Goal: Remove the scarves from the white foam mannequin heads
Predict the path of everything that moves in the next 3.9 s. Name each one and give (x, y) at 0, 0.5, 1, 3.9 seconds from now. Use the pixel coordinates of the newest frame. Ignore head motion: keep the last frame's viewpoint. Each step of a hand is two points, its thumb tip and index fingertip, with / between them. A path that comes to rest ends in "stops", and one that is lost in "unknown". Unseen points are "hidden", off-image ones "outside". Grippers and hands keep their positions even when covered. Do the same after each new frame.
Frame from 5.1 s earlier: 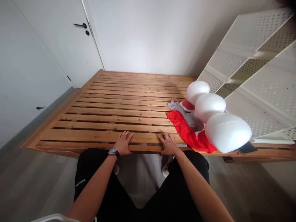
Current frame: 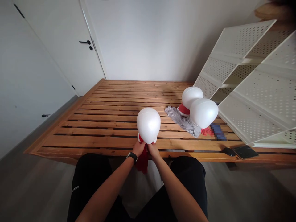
bright red scarf: (143, 155) (143, 155) (142, 154) (168, 139)
left hand: (147, 140)/(146, 147) (147, 137)/(148, 141) (142, 140)/(144, 140) (119, 131)/(119, 130)

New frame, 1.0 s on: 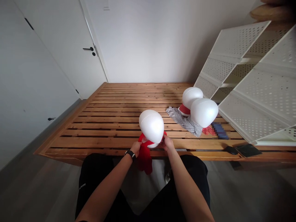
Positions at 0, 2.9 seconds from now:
bright red scarf: (145, 154) (170, 138)
left hand: (145, 140)/(147, 140) (122, 131)/(122, 131)

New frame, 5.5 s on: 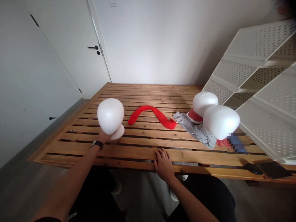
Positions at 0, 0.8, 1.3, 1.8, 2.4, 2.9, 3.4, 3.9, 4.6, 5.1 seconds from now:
white foam mannequin head: (111, 118) (118, 103) stops
white foam mannequin head: (221, 122) (221, 122) (221, 122) (221, 122) (220, 121) (220, 124) (213, 128) (148, 156) (153, 147) (153, 151)
gray scarf: (196, 130) (196, 130) (196, 130) (196, 130) (193, 125) (194, 129) (190, 143) (151, 188) (145, 164) (145, 170)
left hand: (116, 128)/(109, 123) (123, 116)/(119, 111) (120, 148)/(120, 145) (125, 169)/(127, 170) (125, 175)/(124, 178) (126, 179)/(125, 181) (138, 177)/(141, 176) (155, 171)/(152, 150) (149, 159)/(148, 149) (145, 159)/(139, 156)
right hand: (156, 161)/(154, 151) (155, 163)/(153, 149) (167, 152)/(166, 148) (205, 137)/(223, 141) (200, 133)/(215, 138) (209, 138)/(208, 140) (202, 145)/(198, 145) (151, 185)/(153, 188) (136, 171)/(139, 170) (137, 186)/(140, 174)

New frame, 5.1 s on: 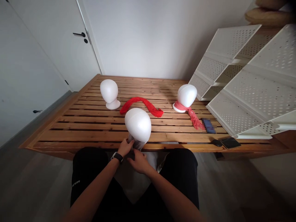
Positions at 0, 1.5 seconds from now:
left hand: (135, 140)/(130, 140) (136, 139)/(136, 144)
right hand: (128, 159)/(130, 151) (144, 144)/(144, 143)

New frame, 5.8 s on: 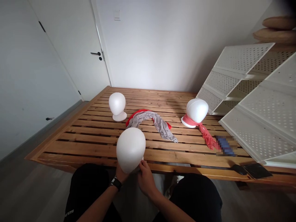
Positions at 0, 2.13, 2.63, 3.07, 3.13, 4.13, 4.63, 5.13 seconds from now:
white foam mannequin head: (131, 150) (110, 118) stops
white foam mannequin head: (196, 112) (196, 112) (198, 111) (195, 120) (182, 129) (146, 148) (149, 149) (149, 149)
coral red scarf: (201, 128) (197, 124) (195, 124) (186, 138) (176, 148) (141, 174) (144, 172) (144, 177)
right hand: (142, 174)/(135, 159) (197, 126)/(206, 122) (196, 125)/(198, 124) (188, 142)/(190, 141) (181, 150)/(182, 149) (146, 166)/(144, 166) (148, 161)/(147, 163) (148, 161)/(146, 164)

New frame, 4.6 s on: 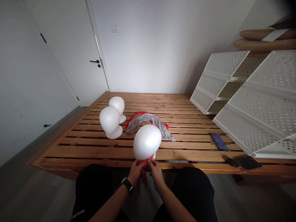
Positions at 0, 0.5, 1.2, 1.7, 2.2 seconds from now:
coral red scarf: (145, 165) (145, 169) (147, 170) (145, 165) (162, 164)
left hand: (146, 161)/(146, 160) (147, 163)/(148, 167) (145, 164)/(150, 164) (141, 159)/(143, 160) (132, 151)/(135, 150)
right hand: (148, 159)/(147, 162) (148, 159)/(147, 163) (152, 155)/(150, 161) (160, 153)/(157, 156) unknown

